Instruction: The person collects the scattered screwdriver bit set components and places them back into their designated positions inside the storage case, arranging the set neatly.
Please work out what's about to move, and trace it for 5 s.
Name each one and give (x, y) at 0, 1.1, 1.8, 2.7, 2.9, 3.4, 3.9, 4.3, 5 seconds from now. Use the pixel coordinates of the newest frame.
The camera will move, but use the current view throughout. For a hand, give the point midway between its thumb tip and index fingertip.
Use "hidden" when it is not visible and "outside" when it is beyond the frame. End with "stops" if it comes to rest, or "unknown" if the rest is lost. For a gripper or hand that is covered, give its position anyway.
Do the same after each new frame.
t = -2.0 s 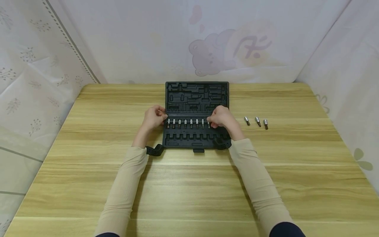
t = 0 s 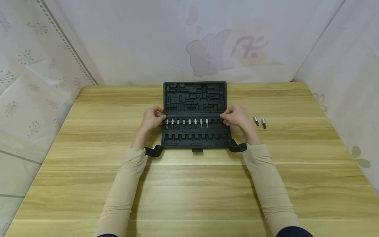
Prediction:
silver socket bit: (264, 123) hidden hidden (264, 123) (264, 123) (263, 124) (263, 124) (256, 124) (243, 123)
right hand: (229, 117) (249, 117) (263, 117) (271, 120) (272, 121) (270, 123) (270, 123) (264, 121) (251, 120)

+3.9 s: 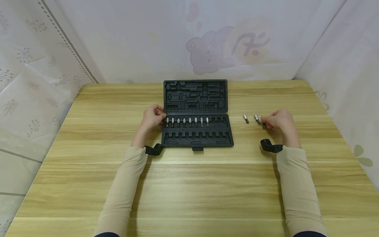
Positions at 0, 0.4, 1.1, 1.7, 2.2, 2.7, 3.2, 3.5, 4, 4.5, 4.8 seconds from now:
silver socket bit: (264, 123) (257, 122) (244, 122) (229, 121) (220, 121) (213, 122) stops
right hand: (271, 122) (265, 120) (252, 119) (236, 117) (227, 118) (222, 120) (222, 119) (224, 114) (223, 118) stops

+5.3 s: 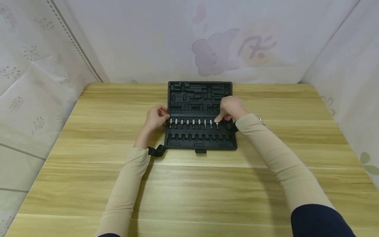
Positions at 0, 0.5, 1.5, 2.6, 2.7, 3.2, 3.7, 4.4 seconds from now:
right hand: (226, 120) (227, 121) (233, 115) (253, 115) (255, 115) (263, 116) (269, 118) (269, 120)

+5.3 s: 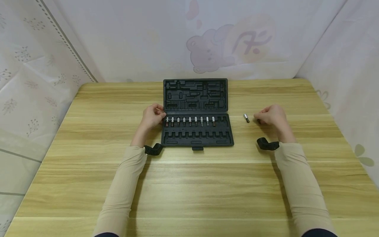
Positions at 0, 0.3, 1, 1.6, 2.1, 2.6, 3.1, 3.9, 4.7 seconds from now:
silver socket bit: (258, 120) (255, 120) (244, 119) (233, 119) (224, 121) (220, 121) stops
right hand: (264, 117) (261, 116) (250, 115) (240, 115) (231, 117) (227, 117) (227, 118) (230, 114) (229, 116)

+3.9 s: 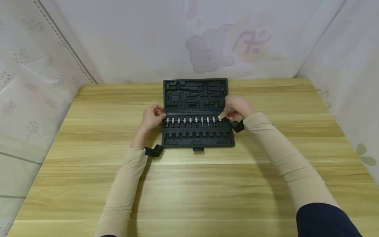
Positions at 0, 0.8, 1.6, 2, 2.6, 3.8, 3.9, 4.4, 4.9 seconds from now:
silver socket bit: (248, 119) (248, 119) (248, 119) (248, 119) (248, 119) (247, 120) (247, 120) (241, 120) (232, 121)
right hand: (230, 114) (230, 116) (229, 119) (234, 115) (247, 112) (255, 118) (255, 118) (248, 118) (238, 117)

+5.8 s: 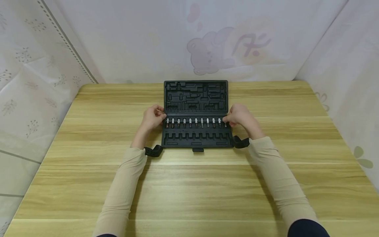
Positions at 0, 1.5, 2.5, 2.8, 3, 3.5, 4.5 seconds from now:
black plastic bit storage case: (197, 115) (196, 114) (196, 115) (196, 115) (196, 115) (197, 116) (197, 126)
left hand: (171, 113) (170, 99) (171, 91) (170, 91) (169, 92) (168, 93) (167, 114)
right hand: (235, 121) (235, 98) (234, 95) (236, 95) (237, 94) (240, 98) (243, 117)

